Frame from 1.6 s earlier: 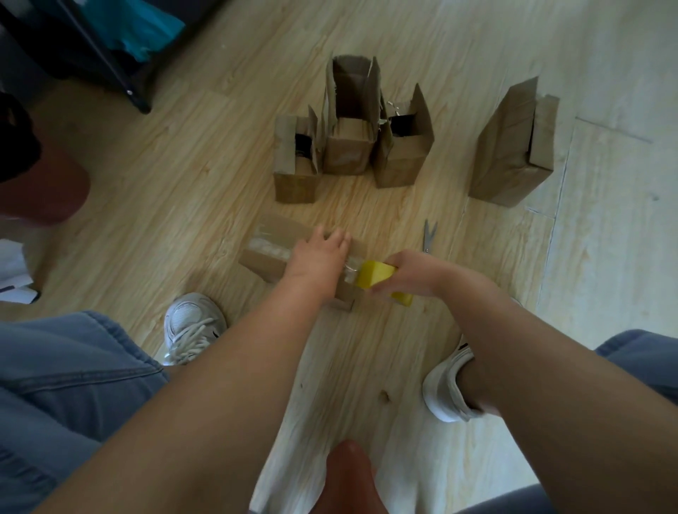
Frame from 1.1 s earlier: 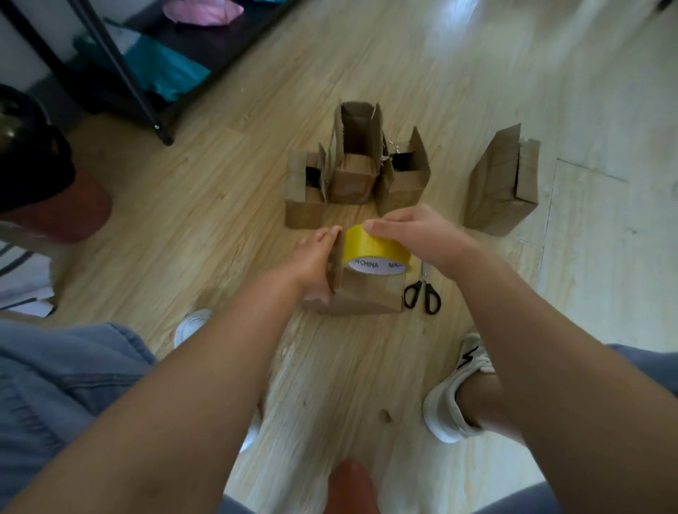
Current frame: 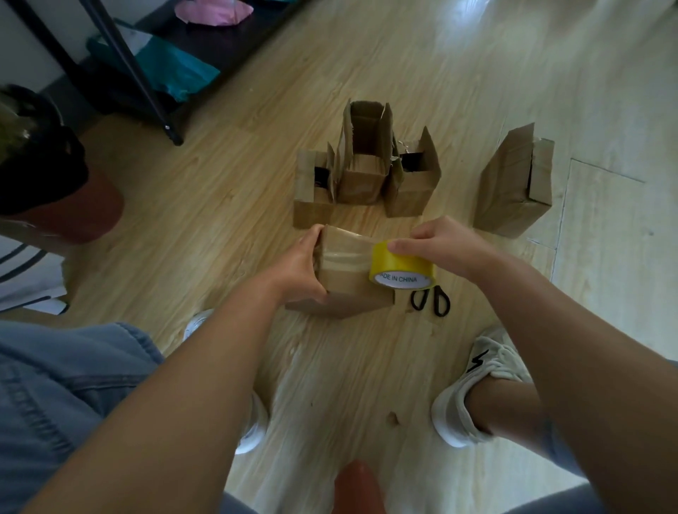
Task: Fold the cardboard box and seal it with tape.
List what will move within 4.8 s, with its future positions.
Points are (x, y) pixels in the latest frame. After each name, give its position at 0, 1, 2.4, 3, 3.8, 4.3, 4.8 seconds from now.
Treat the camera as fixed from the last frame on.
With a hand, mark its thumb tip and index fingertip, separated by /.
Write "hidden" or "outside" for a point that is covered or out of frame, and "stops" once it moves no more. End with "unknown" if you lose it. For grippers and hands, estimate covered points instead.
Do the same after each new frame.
closed brown cardboard box: (347, 272) (342, 269) (316, 270) (316, 267) (314, 268) (314, 268) (313, 275)
yellow tape roll: (402, 266) (412, 269) (385, 273) (378, 258) (383, 252) stops
black-handled scissors: (431, 295) (431, 295) (431, 295) (431, 295) (434, 273) (429, 275) (425, 256)
left hand: (330, 301)/(324, 223) (320, 302)/(316, 225) (348, 250)/(333, 223) (348, 248)/(325, 233) (346, 251)/(320, 245) (345, 250)/(320, 245) (337, 249)/(309, 246)
right hand: (387, 243)/(411, 262) (391, 250)/(424, 260) (375, 260)/(390, 251) (363, 259)/(368, 250) (424, 291)/(429, 299) (425, 299)/(434, 302) (400, 270)/(406, 287)

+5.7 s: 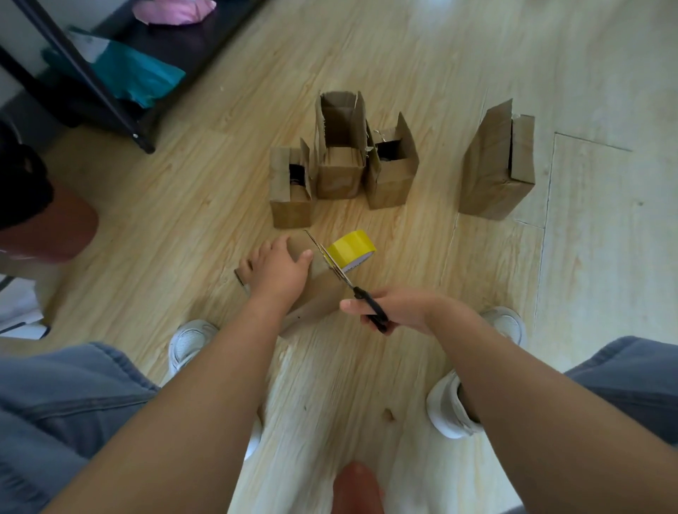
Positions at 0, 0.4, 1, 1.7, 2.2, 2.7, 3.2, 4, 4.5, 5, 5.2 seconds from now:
closed brown cardboard box: (297, 286) (305, 290) (305, 290) (305, 290) (305, 290) (305, 290) (305, 290) (294, 279) (289, 284) (283, 289) (283, 289)
yellow tape roll: (351, 251) (351, 251) (348, 242) (346, 234) (339, 230) (343, 228) (347, 241) (360, 248) (379, 228) stops
black-handled scissors: (354, 287) (352, 287) (357, 288) (358, 286) (387, 307) (397, 299) stops
left hand: (306, 248)/(284, 233) (317, 227)/(318, 218) (336, 237)/(333, 234) (338, 233)/(339, 232) (332, 228)/(327, 230) (335, 229)/(337, 227) (337, 237)/(340, 238) (340, 262)/(316, 242) (337, 259)/(318, 239) (343, 235)/(336, 227) (353, 232)/(348, 242)
right hand: (334, 300)/(361, 324) (335, 302)/(361, 321) (340, 305)/(368, 317) (339, 301)/(371, 310) (378, 323)/(402, 330) (402, 317)/(412, 320) (347, 247)/(341, 219) (379, 255)/(363, 229) (404, 233)/(384, 209) (389, 246)/(392, 212) (382, 249)/(390, 213)

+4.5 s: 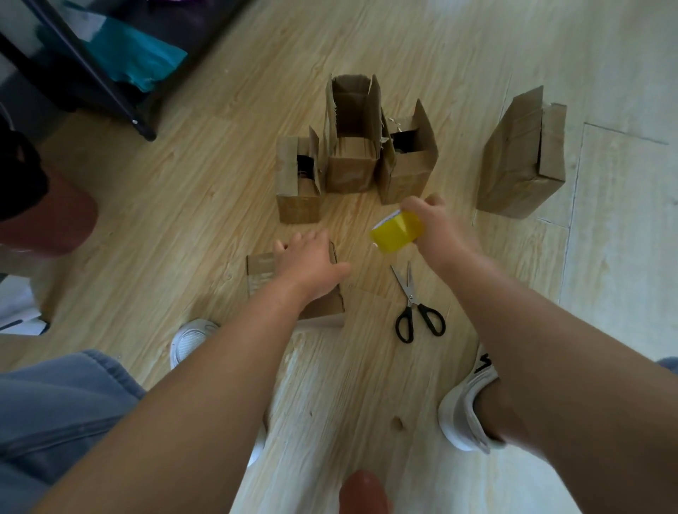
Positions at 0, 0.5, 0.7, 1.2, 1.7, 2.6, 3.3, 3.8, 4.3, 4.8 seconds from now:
closed brown cardboard box: (297, 288) (289, 295) (289, 295) (289, 295) (289, 295) (291, 289) (293, 289) (302, 293) (305, 293) (325, 295)
yellow tape roll: (396, 231) (403, 236) (399, 239) (376, 261) (394, 264) (428, 279) (422, 305) (422, 321) stops
left hand: (348, 262)/(328, 238) (356, 237)/(347, 227) (367, 234)/(361, 243) (335, 222)/(339, 233) (361, 239)/(362, 247) (334, 262)/(315, 243) (328, 260)/(315, 241) (273, 272)/(243, 246) (283, 278)/(246, 249) (280, 316)/(282, 274)
right hand: (421, 234)/(400, 208) (405, 249)/(410, 212) (399, 254)/(408, 214) (370, 260)/(376, 262) (384, 258)/(386, 255) (416, 280)/(425, 286) (412, 310)/(413, 302) (346, 261)/(345, 253) (333, 282)/(338, 263) (377, 262)/(365, 270)

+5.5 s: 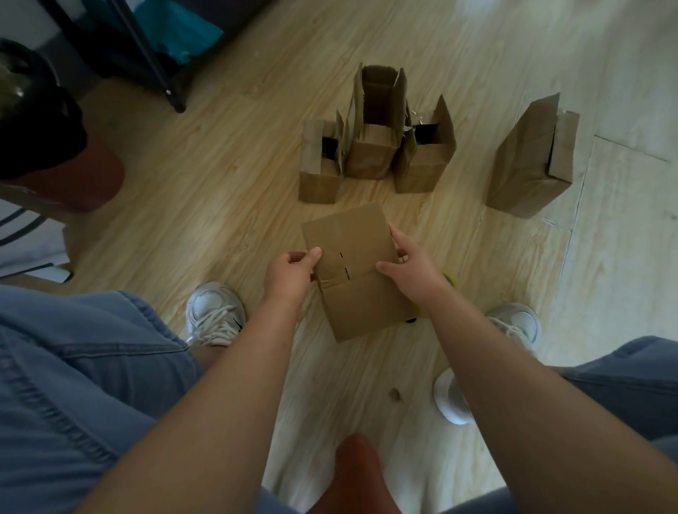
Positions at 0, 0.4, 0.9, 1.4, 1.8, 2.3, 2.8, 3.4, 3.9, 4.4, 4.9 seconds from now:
closed brown cardboard box: (358, 271) (338, 261) (325, 255) (331, 254) (331, 253) (325, 257) stops
yellow tape roll: (445, 284) (445, 284) (445, 284) (428, 288) (431, 284) (428, 268) (384, 262) (368, 277) (375, 288) (380, 308) (372, 295)
left hand: (317, 247)/(312, 256) (311, 255)/(302, 266) (307, 271)/(291, 270) (333, 280)/(335, 269) (345, 290)/(344, 286) (358, 268)/(363, 265) (358, 243)/(345, 241) (331, 234)/(345, 251) (337, 254)/(347, 264) (309, 225)/(325, 239) (274, 218)/(287, 229)
right hand: (374, 259)/(387, 218) (363, 258)/(370, 226) (362, 251)/(359, 220) (432, 282)/(428, 289) (425, 305)/(419, 306) (438, 288)/(425, 267) (405, 269)/(386, 259) (392, 282)/(377, 278) (369, 285)/(374, 282) (359, 265)/(386, 288) (359, 257)/(392, 286)

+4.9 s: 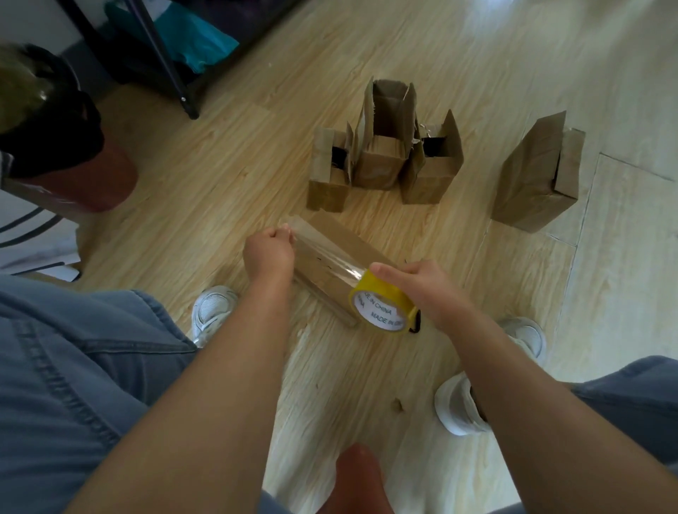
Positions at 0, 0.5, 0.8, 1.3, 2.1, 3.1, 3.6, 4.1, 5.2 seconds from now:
yellow tape roll: (382, 302) (381, 282) (373, 278) (369, 277) (370, 279) (374, 286) (370, 285) (375, 290) (391, 308)
left hand: (284, 224)/(297, 235) (281, 215)/(285, 221) (283, 221)/(283, 231) (290, 238)/(279, 247) (302, 234)/(300, 239) (301, 251)/(311, 251) (308, 293)/(317, 252) (307, 306)/(328, 257) (319, 306)/(333, 261)
right hand: (367, 265)/(398, 294) (363, 255)/(393, 274) (350, 257)/(379, 272) (352, 261)/(380, 275) (353, 260)/(382, 276) (357, 261)/(386, 284) (349, 256)/(374, 283) (359, 264)/(389, 284) (388, 293)/(405, 309)

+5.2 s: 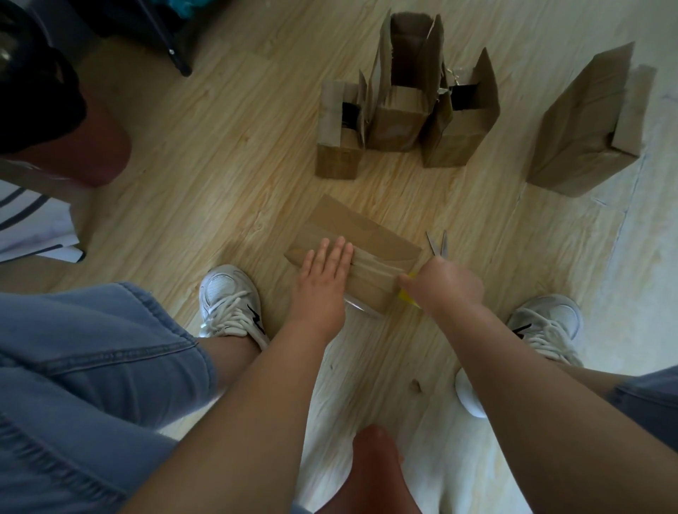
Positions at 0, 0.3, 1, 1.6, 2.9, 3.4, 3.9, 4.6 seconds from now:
closed brown cardboard box: (353, 254) (352, 254) (352, 250) (353, 238) (365, 265) (365, 260) (387, 275) (392, 261)
yellow tape roll: (411, 291) (409, 292) (409, 291) (416, 291) (384, 222) (379, 214) (389, 226) (440, 305)
left hand: (331, 288)/(345, 239) (341, 295)/(350, 247) (352, 293)/(377, 249) (379, 301)/(378, 250) (346, 234)/(345, 217) (336, 238)/(339, 222) (348, 232)/(350, 239) (342, 234)/(341, 236)
right hand: (407, 273)/(426, 292) (402, 274)/(425, 295) (400, 272)/(421, 295) (406, 271)/(415, 293) (372, 172)/(379, 206) (356, 175)/(382, 211) (368, 175)/(407, 210) (402, 262)/(429, 301)

